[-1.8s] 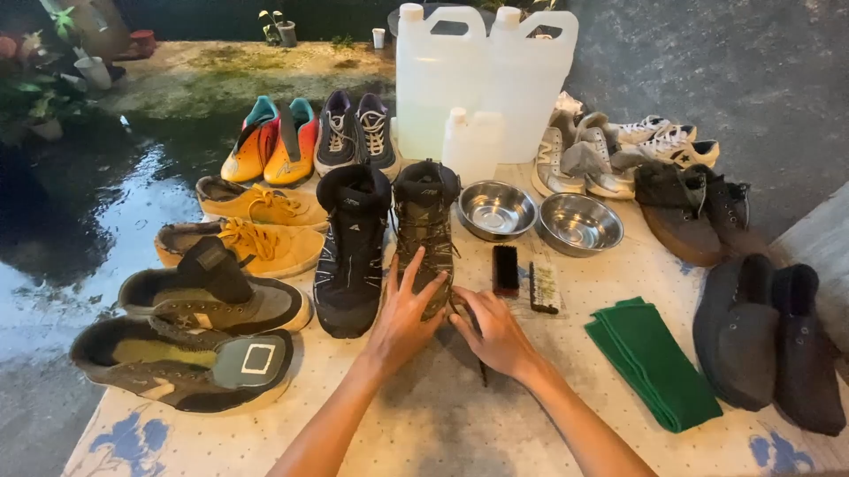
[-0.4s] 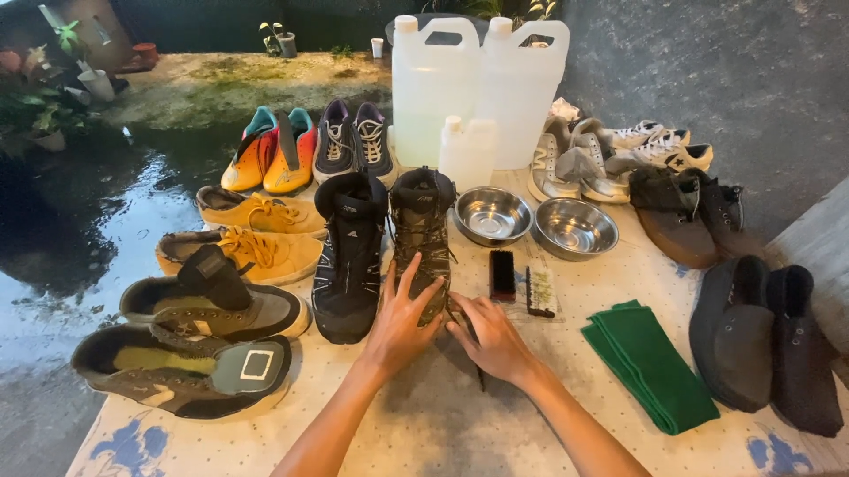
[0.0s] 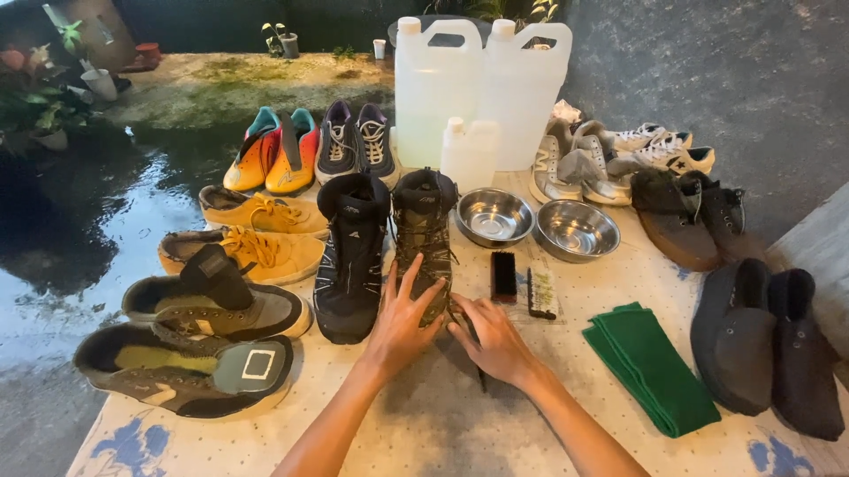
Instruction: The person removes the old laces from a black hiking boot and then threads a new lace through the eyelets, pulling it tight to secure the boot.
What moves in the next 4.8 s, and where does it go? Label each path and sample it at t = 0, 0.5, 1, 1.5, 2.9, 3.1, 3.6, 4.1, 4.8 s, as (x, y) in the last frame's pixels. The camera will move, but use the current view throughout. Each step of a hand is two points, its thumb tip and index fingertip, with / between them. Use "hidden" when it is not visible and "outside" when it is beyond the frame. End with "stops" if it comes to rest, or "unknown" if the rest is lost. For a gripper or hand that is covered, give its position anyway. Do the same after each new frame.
pale-bristled scrub brush: (541, 293) (541, 293) (541, 293) (541, 293) (541, 293) (541, 293) (538, 289) (532, 265) (537, 269)
right hand: (451, 323)/(448, 295) (450, 322)/(448, 294) (460, 317)/(462, 295) (463, 316)/(465, 303) (463, 320)/(465, 312) (472, 318)/(473, 312) (533, 312)/(538, 284) (491, 281)/(513, 267) (496, 292)/(507, 266)

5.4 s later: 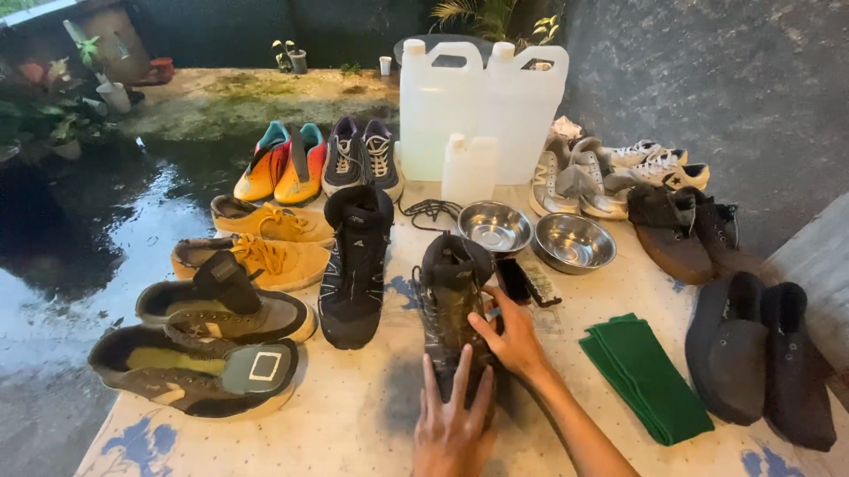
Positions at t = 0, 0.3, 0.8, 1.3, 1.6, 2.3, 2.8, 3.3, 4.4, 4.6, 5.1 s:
dusty black hiking boot: (455, 322) (458, 325) (463, 332) (464, 314) (449, 307) (447, 343) (439, 346) (443, 341) (436, 347) (454, 351) (461, 350)
folded green cloth: (645, 378) (645, 378) (645, 378) (645, 378) (645, 378) (634, 322) (638, 310) (638, 322) stops
dark boot lace: (481, 355) (481, 355) (481, 355) (481, 355) (481, 355) (481, 355) (481, 355) hidden (505, 355) (536, 377) (531, 382)
left hand: (489, 415)/(490, 371) (500, 448)/(489, 366) (470, 274)/(454, 262) (471, 259)/(439, 268) (442, 245)/(415, 260) (439, 291)/(422, 292) (436, 293)/(419, 298) (447, 288)/(428, 291) (451, 288)/(427, 292) (471, 300)/(447, 312) (424, 315)/(429, 296)
right hand: (472, 315)/(480, 290) (465, 320)/(479, 291) (482, 363)/(491, 347) (447, 436)/(508, 339) (581, 365)/(611, 322) (644, 287)/(670, 280) (662, 283)/(660, 263) (564, 333)/(571, 310) (538, 359)/(514, 360) (580, 375)/(582, 397) (526, 391)/(519, 366)

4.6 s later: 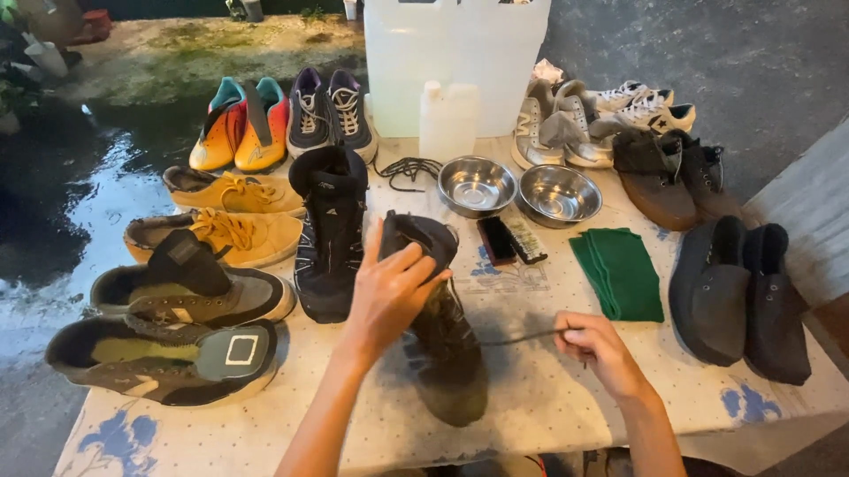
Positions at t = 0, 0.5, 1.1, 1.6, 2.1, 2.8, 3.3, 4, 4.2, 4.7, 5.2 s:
dusty black hiking boot: (435, 322) (443, 320) (448, 321) (490, 325) (497, 330) (501, 330) (497, 330) stops
dark boot lace: (521, 338) (516, 344) hidden hidden (575, 329) stops
left hand: (450, 267)/(426, 281) (401, 287)/(406, 265) (410, 273)/(407, 254) (458, 296)/(457, 288) (452, 330)/(444, 327) (457, 336)/(446, 345) (457, 341)/(440, 361) (449, 344)/(448, 333) (433, 341)/(438, 330) (450, 335)/(468, 331) (441, 325)/(456, 303)
right hand: (565, 333)/(567, 354) (512, 353)/(504, 328) (483, 408)/(488, 327) (541, 391)/(528, 320) (475, 365)/(492, 356) (469, 352)/(477, 350) (469, 352)/(475, 351) (467, 353)/(475, 351) (472, 351)/(473, 352) (471, 352)/(478, 354) (460, 357)/(465, 352)

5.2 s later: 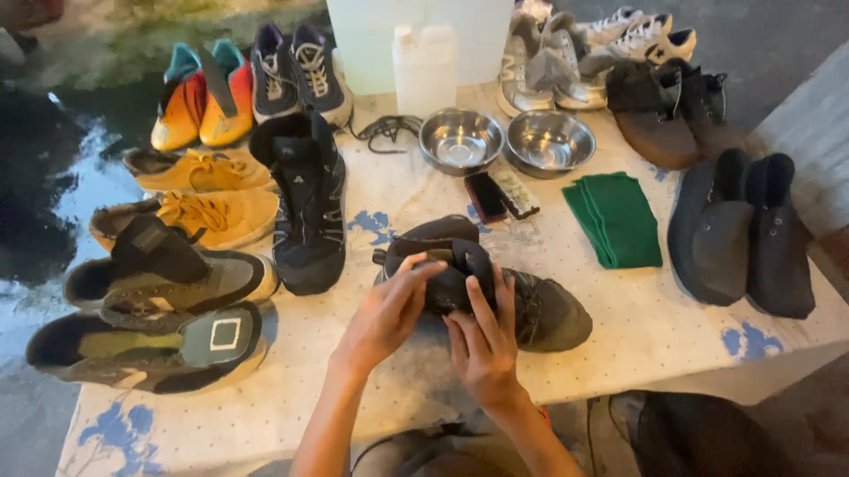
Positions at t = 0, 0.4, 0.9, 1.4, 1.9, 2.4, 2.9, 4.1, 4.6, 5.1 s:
dusty black hiking boot: (480, 289) (479, 288) (488, 293) (481, 285) (469, 302) (455, 302) (453, 287) (449, 285) stops
dark boot lace: (564, 283) (564, 283) (564, 283) (488, 288) (491, 281) (460, 270) (500, 253) (506, 251) (454, 247) (460, 246)
left hand: (424, 290)/(438, 266) (416, 330)/(415, 298) (453, 308)/(458, 260) (466, 270)/(482, 236) (465, 262)/(480, 241) (437, 251)/(455, 230) (444, 247)/(453, 223) (446, 245)/(450, 222) (455, 282)/(449, 218) (399, 258)/(441, 219)
right hand: (446, 321)/(452, 315) (460, 333)/(485, 311) (475, 326)/(489, 264) (482, 299)/(479, 294) (492, 285)/(490, 288) (459, 282)/(453, 274) (523, 257)/(516, 254) (542, 242)/(541, 242) (459, 257)/(459, 260) (463, 253)/(466, 256)

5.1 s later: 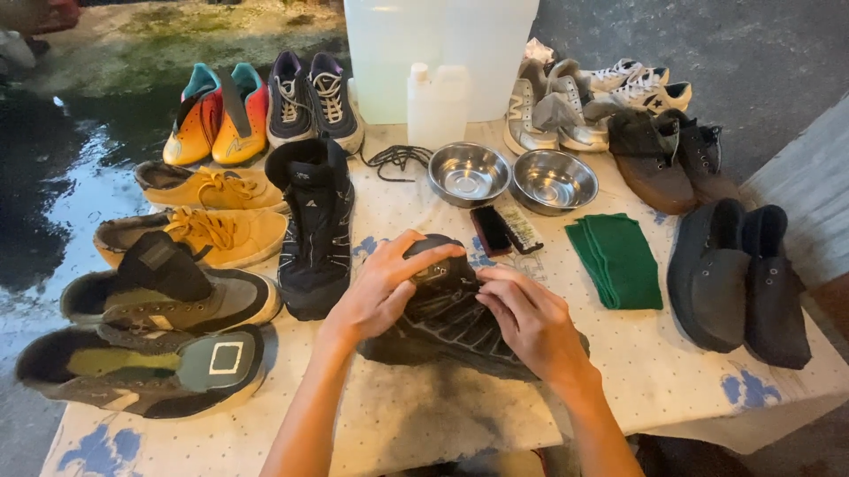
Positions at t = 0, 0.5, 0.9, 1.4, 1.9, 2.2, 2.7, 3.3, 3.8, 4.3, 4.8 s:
dark boot lace: (475, 282) (480, 292) (482, 286) (488, 286) (525, 305) (523, 300) (502, 286) (483, 292) (516, 281) (507, 290) (503, 287)
left hand: (412, 290)/(454, 253) (408, 288)/(458, 256) (404, 280)/(440, 247) (415, 268)/(408, 267) (378, 271)/(387, 269) (372, 270)/(379, 266) (379, 267)/(382, 270) (391, 275)/(387, 272) (396, 279)/(394, 277) stops
right hand: (478, 289)/(481, 293) (488, 290)/(489, 299) (495, 279)/(495, 285) (487, 281)/(485, 287) (487, 287)/(488, 295) (488, 284)/(492, 292) (492, 276)/(502, 286) (471, 286)/(472, 285) (512, 274)/(518, 282) (495, 290)/(497, 258) (509, 276)/(513, 273)

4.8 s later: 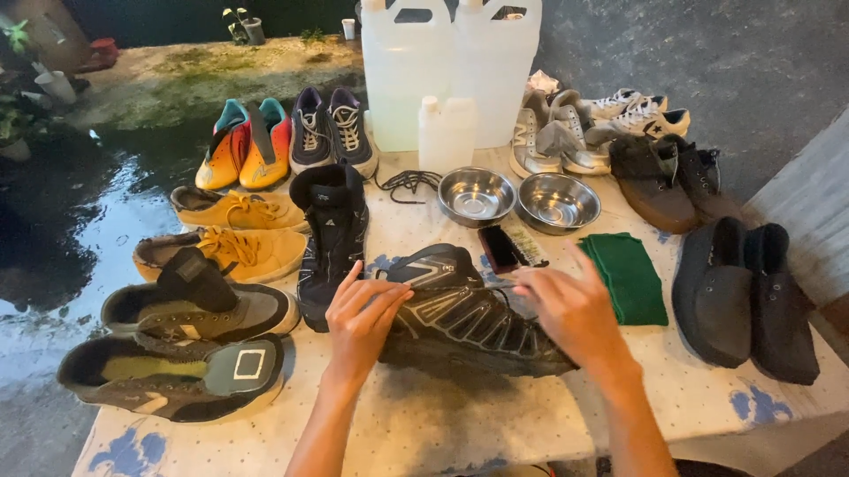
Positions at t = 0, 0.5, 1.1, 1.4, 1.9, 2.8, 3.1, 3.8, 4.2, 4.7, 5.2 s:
dusty black hiking boot: (464, 318) (468, 319) (482, 348) (487, 371) (483, 372) (479, 322) (478, 333) (480, 350) stops
dark boot lace: (507, 294) (582, 315) (612, 343) (590, 357) (603, 317) stops
left hand: (409, 290)/(407, 288) (406, 289)/(406, 289) (431, 323)/(426, 286) (420, 383)/(447, 330) (440, 406)/(472, 310) (472, 425)/(472, 365) (456, 376)/(452, 335) (475, 423)/(460, 398) (445, 400)/(442, 395) (421, 379)/(421, 381) (440, 369)/(434, 370)
right hand: (514, 287)/(518, 285) (624, 310)/(622, 284) (639, 318)/(634, 316) (620, 328)/(620, 324) (502, 359)/(489, 327) (488, 343)/(485, 317) (483, 371)/(483, 344) (483, 403)/(476, 378) (474, 403)/(461, 382) (458, 429)/(458, 391) (490, 376)/(473, 361)

